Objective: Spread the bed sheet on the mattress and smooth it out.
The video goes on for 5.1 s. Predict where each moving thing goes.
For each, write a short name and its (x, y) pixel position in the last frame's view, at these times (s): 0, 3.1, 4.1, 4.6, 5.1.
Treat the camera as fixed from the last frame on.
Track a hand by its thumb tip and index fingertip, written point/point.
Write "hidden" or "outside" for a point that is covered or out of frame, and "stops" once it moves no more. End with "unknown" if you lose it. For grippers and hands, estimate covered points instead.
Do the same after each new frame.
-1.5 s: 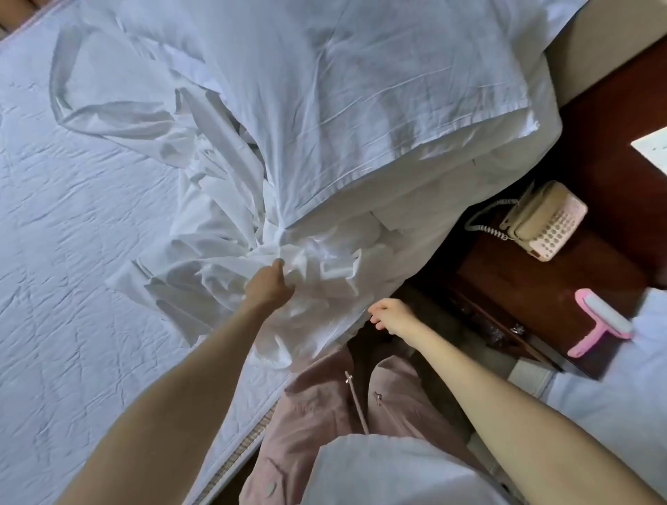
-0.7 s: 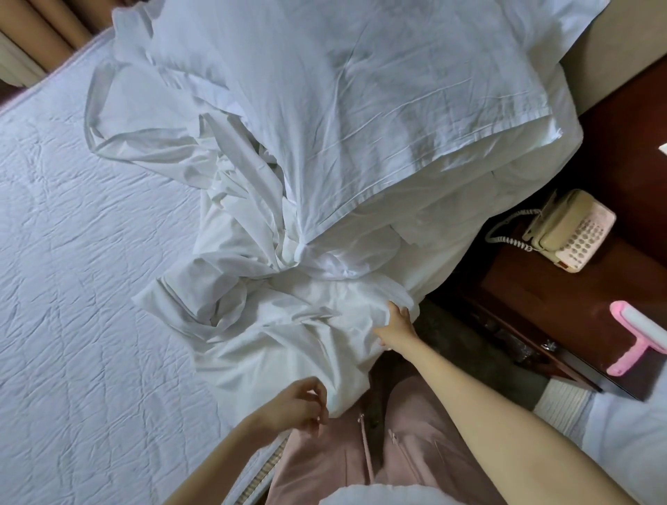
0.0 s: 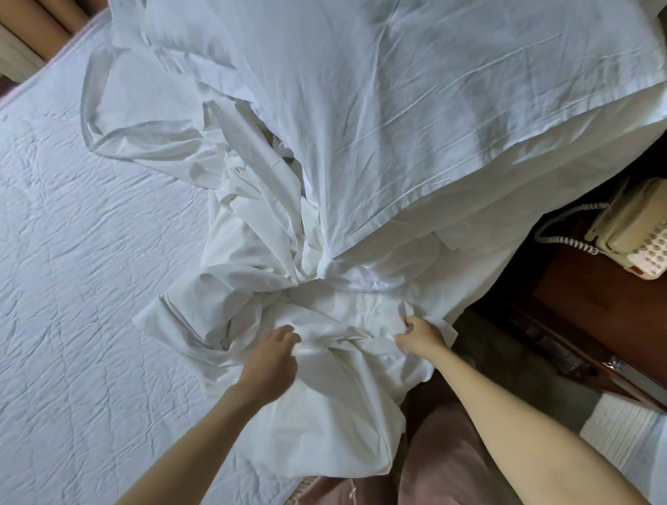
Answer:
white bed sheet: (297, 323) outside outside outside outside
left hand: (286, 358)/(297, 341) outside outside outside outside
right hand: (394, 334)/(403, 326) outside outside outside outside

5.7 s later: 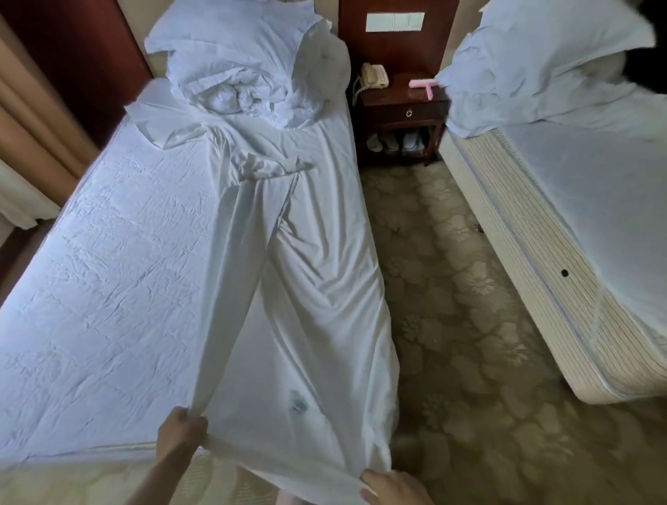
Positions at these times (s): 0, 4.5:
white bed sheet: (302, 286) (192, 315)
left hand: (204, 424)/(197, 427) outside
right hand: (362, 442)/(361, 434) outside

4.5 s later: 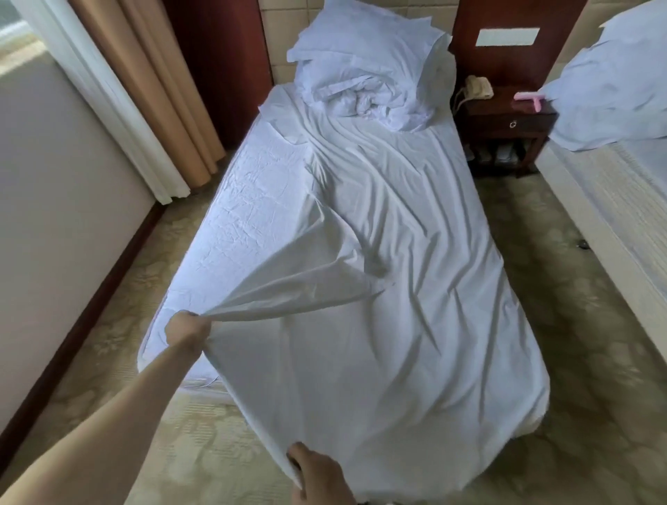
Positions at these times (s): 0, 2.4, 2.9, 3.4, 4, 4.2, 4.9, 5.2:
white bed sheet: (386, 271) hidden hidden (258, 269) (254, 228) (243, 223) (116, 200) (241, 226)

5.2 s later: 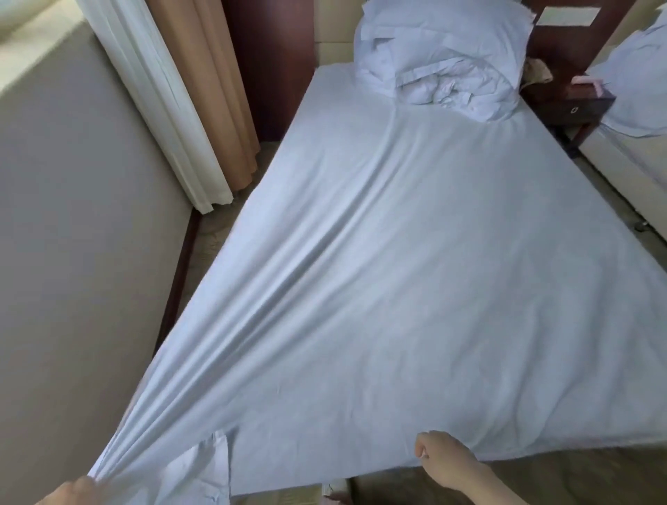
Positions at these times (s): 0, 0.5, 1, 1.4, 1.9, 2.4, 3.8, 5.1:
right hand: (422, 443)/(411, 448) (420, 454)/(418, 458) (467, 477)/(458, 479) (549, 491)/(533, 489) (612, 456)/(600, 455) (586, 438)/(580, 440) (641, 461)/(646, 474) outside

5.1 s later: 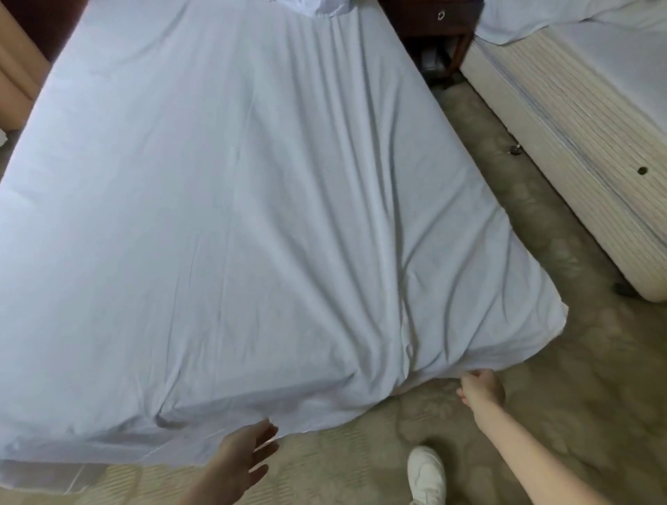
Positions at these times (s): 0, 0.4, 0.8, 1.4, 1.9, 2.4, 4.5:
white bed sheet: (250, 187) (284, 175) (292, 168) (316, 164) (325, 171) (313, 169) (224, 132)
left hand: (271, 421)/(275, 427) (397, 363)/(407, 370) (395, 361)/(395, 362) (386, 365)/(392, 370) (387, 362)/(394, 368) (380, 360)/(386, 368) (91, 340)/(88, 324)
right hand: (466, 374)/(461, 377) (554, 329)/(556, 330) (553, 310)/(550, 313) (655, 301)/(658, 311) (637, 314)/(643, 326) (568, 310)/(574, 305) (244, 307)/(233, 288)

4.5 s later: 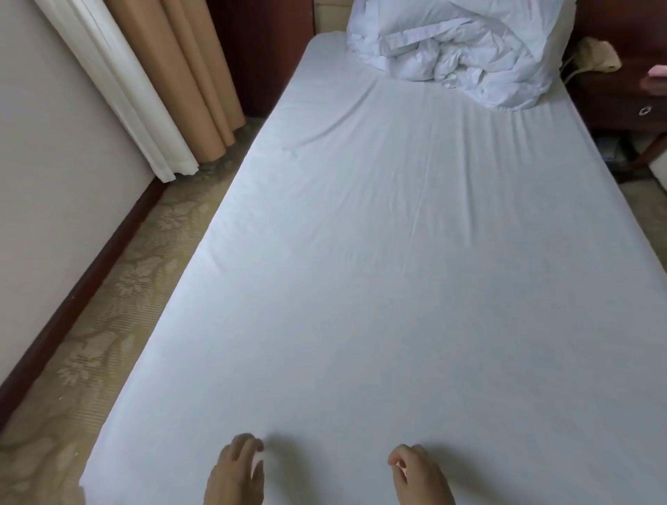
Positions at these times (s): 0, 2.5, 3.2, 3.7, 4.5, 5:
white bed sheet: (406, 260) (337, 159) (324, 162) (348, 156) (347, 137) (347, 123)
left hand: (240, 455)/(242, 439) (251, 148)/(246, 149) (240, 143)/(237, 143) (275, 107)/(277, 116) (275, 105)/(275, 112) (282, 103)/(284, 105)
right hand: (387, 475)/(384, 454) (234, 209)/(235, 204) (220, 201)/(214, 196) (247, 165)/(249, 160) (249, 173)/(247, 171) (250, 162)/(250, 158)

